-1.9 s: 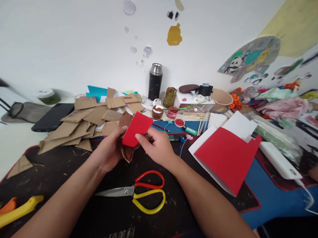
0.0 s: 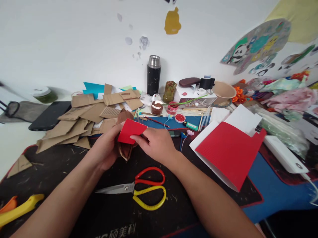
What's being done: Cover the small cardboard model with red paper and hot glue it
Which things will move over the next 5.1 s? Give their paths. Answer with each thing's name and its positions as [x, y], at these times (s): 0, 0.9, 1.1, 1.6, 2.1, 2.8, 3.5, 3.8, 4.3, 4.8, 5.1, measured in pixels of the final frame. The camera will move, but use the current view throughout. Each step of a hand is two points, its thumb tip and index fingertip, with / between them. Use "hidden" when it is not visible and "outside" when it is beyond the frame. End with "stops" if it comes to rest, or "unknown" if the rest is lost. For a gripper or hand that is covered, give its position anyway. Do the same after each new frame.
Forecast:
small red corrugated paper strip: [132, 131] [130, 124] [130, 124] [132, 126] [137, 122] [135, 125] [134, 125] [134, 126] [133, 127] [134, 126] [131, 125]
left hand: [130, 121]/[130, 127] [128, 121]/[129, 126] [129, 119]/[128, 125] [129, 122]/[134, 125] [128, 120]/[135, 122] [126, 120]/[135, 126] stops

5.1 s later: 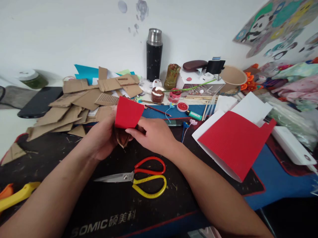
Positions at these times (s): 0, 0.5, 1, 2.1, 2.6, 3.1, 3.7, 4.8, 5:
small red corrugated paper strip: [129, 113] [130, 114] [125, 112] [133, 110] [137, 115] [138, 109] [137, 108] [137, 114] [136, 115]
small brown cardboard model: [122, 135] [123, 135] [125, 135] [121, 130] stops
left hand: [129, 111]/[130, 117] [128, 112]/[130, 117] [132, 115]/[130, 119] [122, 106]/[131, 115] [125, 107]/[130, 117] [121, 107]/[130, 114] stops
right hand: [125, 130]/[132, 130] [127, 129]/[133, 130] [126, 126]/[130, 126] [130, 129]/[134, 131] [133, 127]/[137, 128] [128, 127]/[135, 130] [130, 126]/[137, 128] [130, 127]/[136, 131] [129, 128]/[136, 131]

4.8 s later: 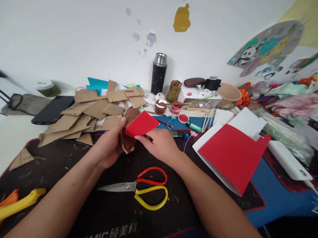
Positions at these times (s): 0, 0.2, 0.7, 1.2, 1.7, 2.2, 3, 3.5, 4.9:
small red corrugated paper strip: [142, 124] [140, 125] [141, 122] [141, 127] [141, 125] [150, 120] [155, 120] [156, 116] [139, 120]
small brown cardboard model: [128, 137] [127, 137] [127, 137] [125, 139] [120, 126] [131, 123] [113, 127] hidden [107, 139]
left hand: [128, 118]/[135, 125] [127, 119]/[135, 126] [129, 117]/[132, 131] [133, 117]/[130, 120] [118, 113]/[133, 116] [139, 143]/[140, 112] [118, 123]/[112, 116] unknown
right hand: [134, 137]/[140, 140] [134, 137]/[140, 140] [131, 139]/[140, 139] [138, 127]/[145, 128] [141, 123]/[147, 130] [153, 115]/[153, 130] [160, 114]/[163, 137] [165, 108]/[166, 136] [142, 118]/[146, 123]

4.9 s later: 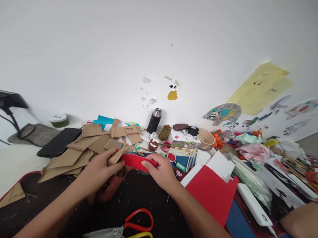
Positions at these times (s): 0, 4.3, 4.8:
small red corrugated paper strip: [138, 162] [127, 180] [124, 181]
right hand: [141, 161]/[142, 164] [117, 171]/[129, 173] [115, 170]/[126, 171]

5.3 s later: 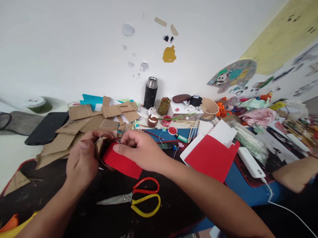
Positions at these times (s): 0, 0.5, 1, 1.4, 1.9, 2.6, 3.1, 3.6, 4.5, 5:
left hand: [82, 141]/[108, 141] [84, 140]/[110, 141] [86, 138]/[110, 141] [85, 140]/[109, 141] [86, 138]/[108, 140] [85, 138]/[108, 141] [88, 139]/[112, 142] [96, 138]/[114, 142] unknown

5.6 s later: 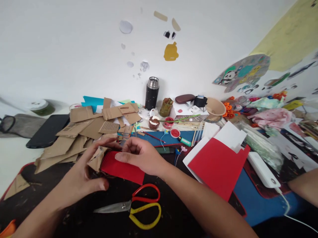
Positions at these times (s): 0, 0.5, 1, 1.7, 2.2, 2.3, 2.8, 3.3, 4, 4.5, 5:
small red corrugated paper strip: [122, 168] [122, 159] [116, 148] [131, 141] [136, 144] [136, 144] [136, 148] [138, 147] stops
small brown cardboard model: [100, 159] [96, 159] [89, 160] [111, 159] [117, 163] [117, 162] [112, 174] stops
left hand: [111, 178]/[112, 141] [118, 167]/[111, 146] [114, 156]/[96, 146] [126, 154]/[114, 142] [131, 155]/[121, 145] [131, 155]/[122, 145] [130, 161]/[121, 151] [129, 161]/[124, 154] [129, 162]/[121, 155] stops
right hand: [105, 162]/[124, 153] [124, 143]/[129, 148] [140, 136]/[132, 147] [131, 140]/[133, 144] [138, 143]/[138, 146] [138, 143]/[138, 147] [135, 147]/[138, 152] [135, 146]/[137, 154] [132, 148]/[136, 155] [137, 146]/[137, 157] [138, 147]/[138, 158]

